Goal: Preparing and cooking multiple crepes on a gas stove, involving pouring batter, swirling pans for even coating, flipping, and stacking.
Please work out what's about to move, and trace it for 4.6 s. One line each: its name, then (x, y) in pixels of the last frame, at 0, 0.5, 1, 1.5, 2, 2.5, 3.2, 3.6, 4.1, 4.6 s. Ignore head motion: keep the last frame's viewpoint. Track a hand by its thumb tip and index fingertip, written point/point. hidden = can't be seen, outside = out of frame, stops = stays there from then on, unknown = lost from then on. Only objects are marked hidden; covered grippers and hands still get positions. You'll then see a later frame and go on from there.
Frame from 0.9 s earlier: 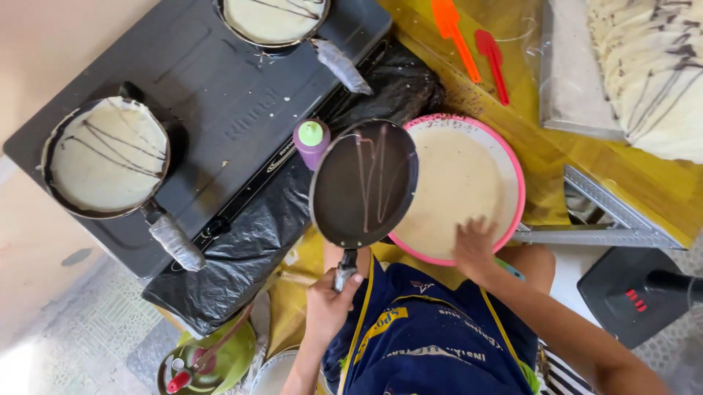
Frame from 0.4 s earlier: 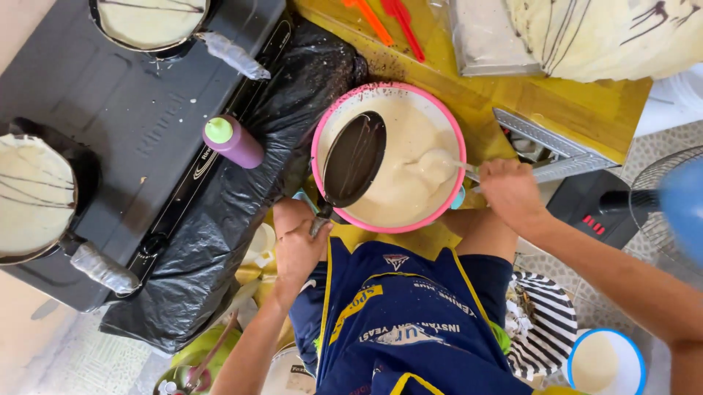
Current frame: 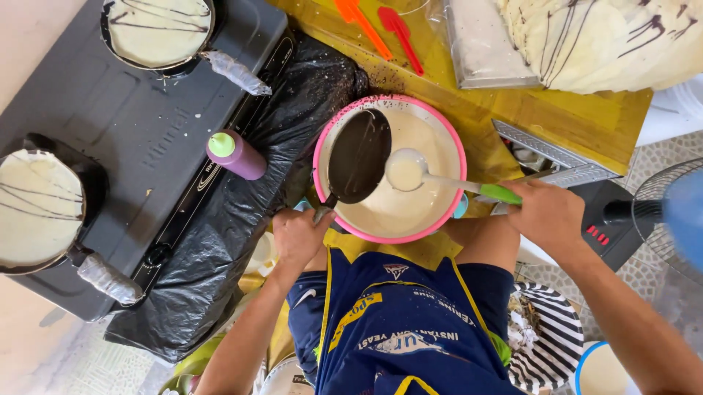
black frying pan with wrapped handle: (359, 157) (333, 140) (342, 124) (403, 165) (411, 155) (373, 153) (387, 166) (379, 154) (361, 165) (163, 10)
black frying pan with wrapped handle: (158, 26) (158, 26) (158, 26) (158, 26) (158, 26) (158, 26) (158, 26) (158, 26) (156, 16) outside
ladle with green handle: (453, 183) (420, 142) (412, 152) (441, 157) (478, 157) (462, 188) (438, 222) (448, 226) stops
left hand: (334, 215)/(314, 224) (329, 196)/(326, 217) (358, 202)/(367, 211) (377, 208)/(367, 222) (374, 222)/(367, 238) (336, 221)/(315, 217) (335, 215)/(322, 208) (345, 211)/(329, 210) (357, 227)/(346, 238) (220, 63)/(236, 78)
right hand: (517, 203)/(504, 186) (480, 177)/(467, 157) (479, 189)/(460, 166) (483, 201)/(483, 176) (522, 208)/(521, 183) (495, 218)/(493, 204) (457, 235)/(448, 221) (420, 179)/(423, 163) (214, 69)/(225, 90) (452, 74)/(424, 62)

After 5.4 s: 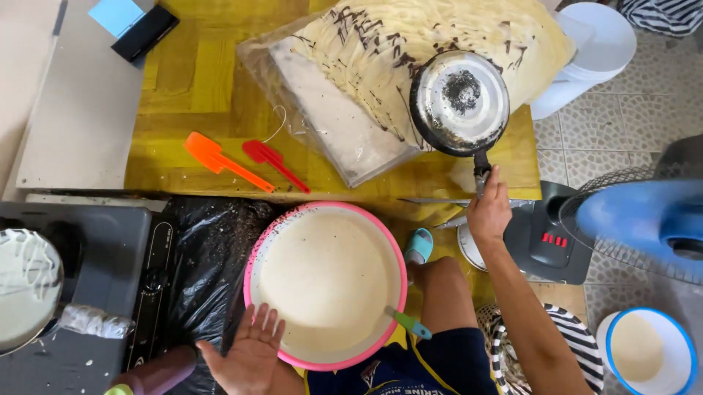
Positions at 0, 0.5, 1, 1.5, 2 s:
black frying pan with wrapped handle: (460, 102) (432, 67) (186, 241) outside (306, 342)
purple squeeze bottle with green cap: (156, 374) (156, 374) (156, 374) (158, 358) (352, 325)
left hand: (199, 343)/(254, 305) (313, 304)/(331, 292) (301, 341)/(297, 319) outside outside
right hand: (480, 195)/(498, 166) (464, 175)/(485, 141) (308, 314)/(282, 325) (153, 388)/(159, 336) (359, 351)/(340, 301)

